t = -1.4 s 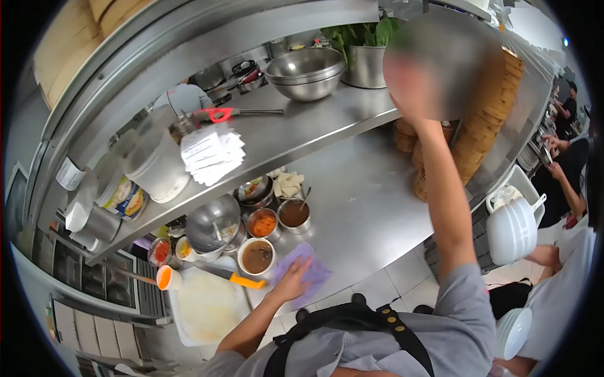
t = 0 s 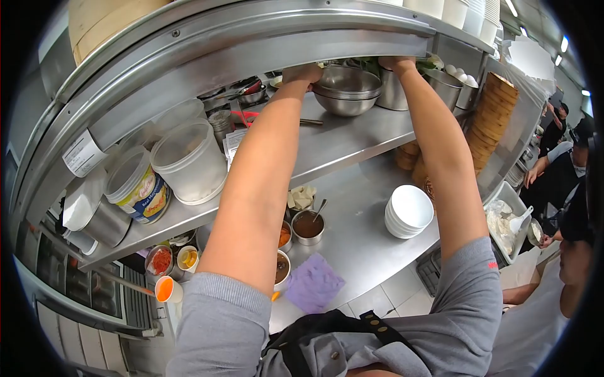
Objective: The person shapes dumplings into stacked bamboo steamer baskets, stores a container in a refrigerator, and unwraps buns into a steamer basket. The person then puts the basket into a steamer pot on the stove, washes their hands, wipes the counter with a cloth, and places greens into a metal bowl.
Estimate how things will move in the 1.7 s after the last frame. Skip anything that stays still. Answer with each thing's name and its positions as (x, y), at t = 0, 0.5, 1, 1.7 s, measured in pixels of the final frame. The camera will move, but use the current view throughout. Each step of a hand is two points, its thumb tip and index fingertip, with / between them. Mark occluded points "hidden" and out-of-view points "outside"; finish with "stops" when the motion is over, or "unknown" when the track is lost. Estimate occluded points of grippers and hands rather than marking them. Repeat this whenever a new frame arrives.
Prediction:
stainless steel mixing bowl: (346, 81) (349, 72) (355, 73) (405, 181)
leafy green vegetable: hidden (384, 71) (402, 65) (409, 130)
left hand: (316, 69)/(314, 74) (325, 46)/(325, 49) (323, 59)/(322, 64) (376, 180)/(375, 185)
right hand: (381, 44)/(383, 34) (384, 38)/(388, 32) (394, 30)/(398, 26) (415, 100)/(411, 98)

